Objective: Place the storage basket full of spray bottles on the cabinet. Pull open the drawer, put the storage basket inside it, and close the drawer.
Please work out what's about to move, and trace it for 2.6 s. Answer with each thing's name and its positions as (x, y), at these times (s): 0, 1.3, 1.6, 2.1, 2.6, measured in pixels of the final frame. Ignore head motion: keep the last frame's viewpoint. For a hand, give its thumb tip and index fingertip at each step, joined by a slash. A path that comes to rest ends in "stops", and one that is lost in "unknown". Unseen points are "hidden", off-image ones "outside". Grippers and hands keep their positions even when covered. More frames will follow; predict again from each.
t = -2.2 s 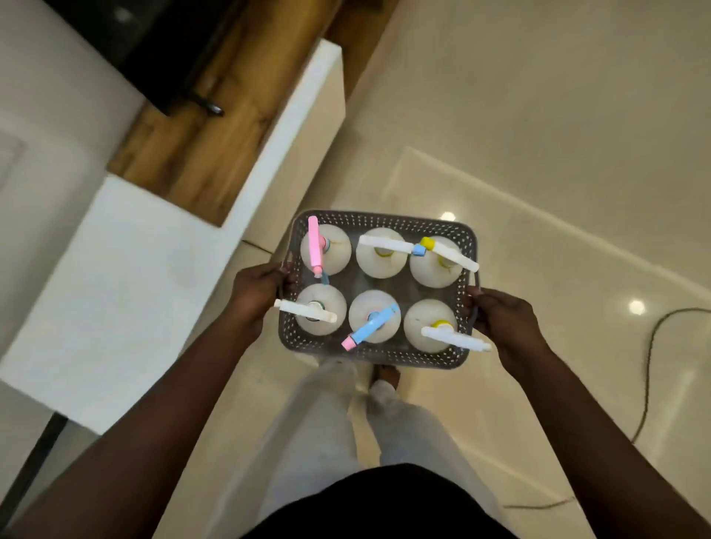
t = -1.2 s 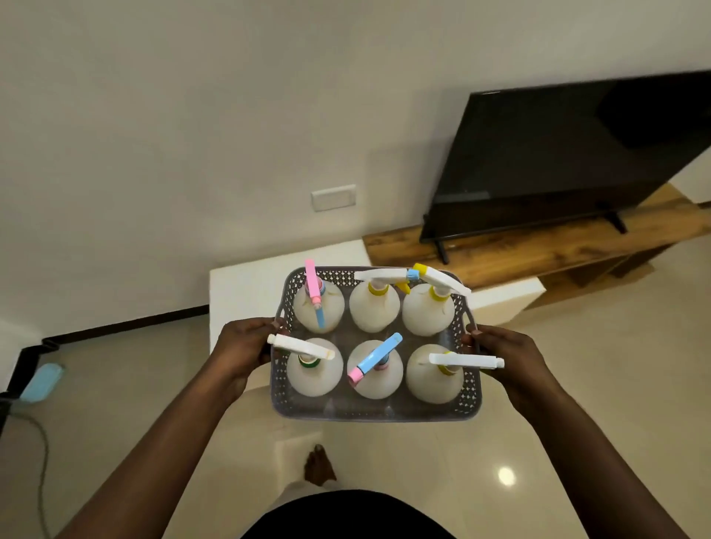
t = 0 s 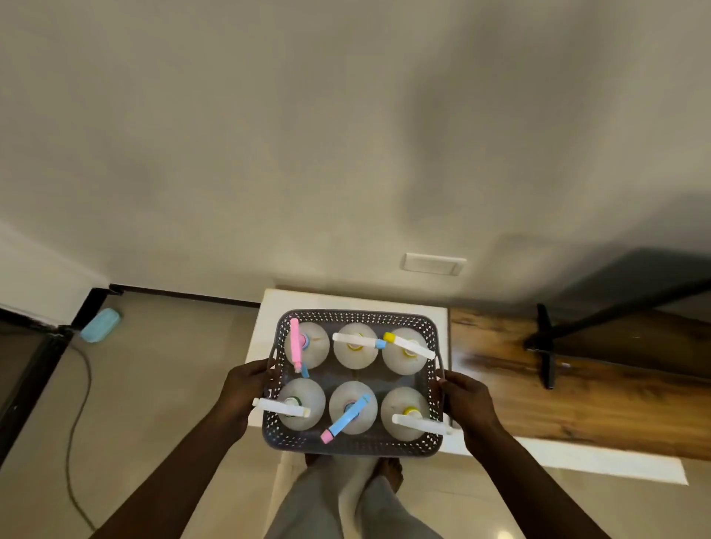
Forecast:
gray basket of spray bottles: (354, 382) (356, 363) stops
left hand: (276, 379)/(288, 369) (303, 357)/(309, 352) (302, 355)/(309, 349) (241, 414)/(241, 407) (227, 453)/(218, 443)
right hand: (441, 389)/(430, 379) (412, 369)/(415, 364) (415, 370)/(417, 365) (437, 453)/(439, 450) (440, 493)/(444, 489)

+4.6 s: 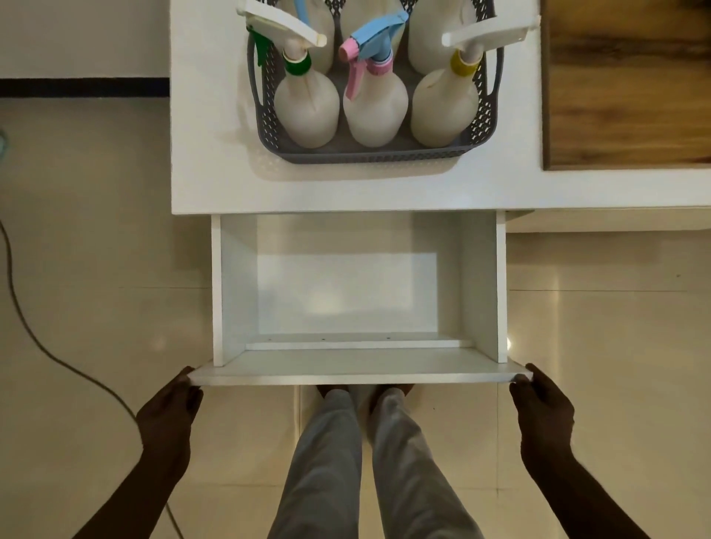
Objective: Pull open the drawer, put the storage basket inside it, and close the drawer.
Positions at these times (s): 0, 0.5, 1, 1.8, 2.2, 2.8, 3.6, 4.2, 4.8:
gray basket of spray bottles: (374, 80) (374, 80) (374, 80) (376, 77) (365, 136) (356, 317) (361, 301) (358, 299) (358, 296)
left hand: (184, 387)/(185, 376) (178, 388)/(179, 377) (179, 81)/(168, 61) (247, 72)/(252, 59) (212, 124)/(220, 111) (212, 313)/(225, 299) (274, 305)/(279, 297) (282, 305)/(283, 297) (281, 303)/(285, 297)
right hand: (518, 377)/(528, 364) (526, 384)/(535, 372) (592, 85)/(584, 80) (502, 52)/(492, 50) (510, 112)/(496, 115) (496, 303)/(478, 293) (449, 299)/(444, 292) (436, 300)/(433, 294) (432, 300)/(431, 292)

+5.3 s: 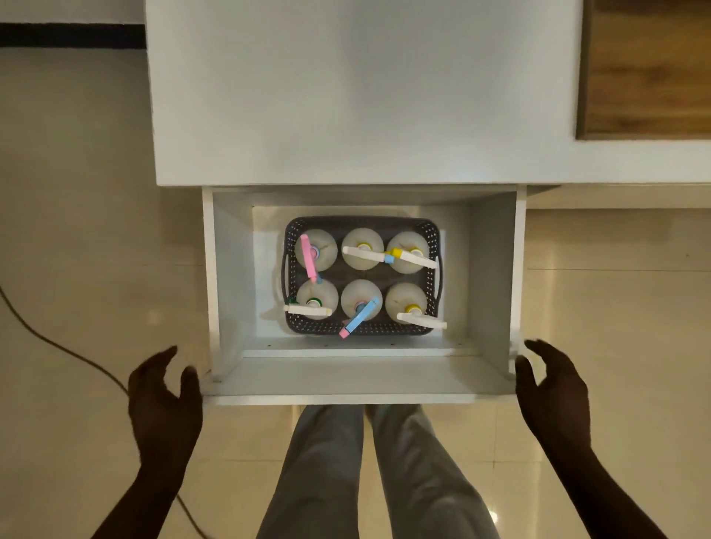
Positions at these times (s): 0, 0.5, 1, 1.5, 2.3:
white cabinet drawer: (362, 295) (360, 292) (362, 258) (364, 219) (378, 187)
left hand: (193, 369)/(177, 349) (200, 394)/(186, 384) (197, 327)/(185, 321) (160, 234)/(165, 237) (214, 169)/(216, 178)
right hand: (523, 360)/(529, 342) (528, 389)/(524, 388) (530, 323)/(534, 327) (536, 243)/(539, 236) (522, 188)/(516, 185)

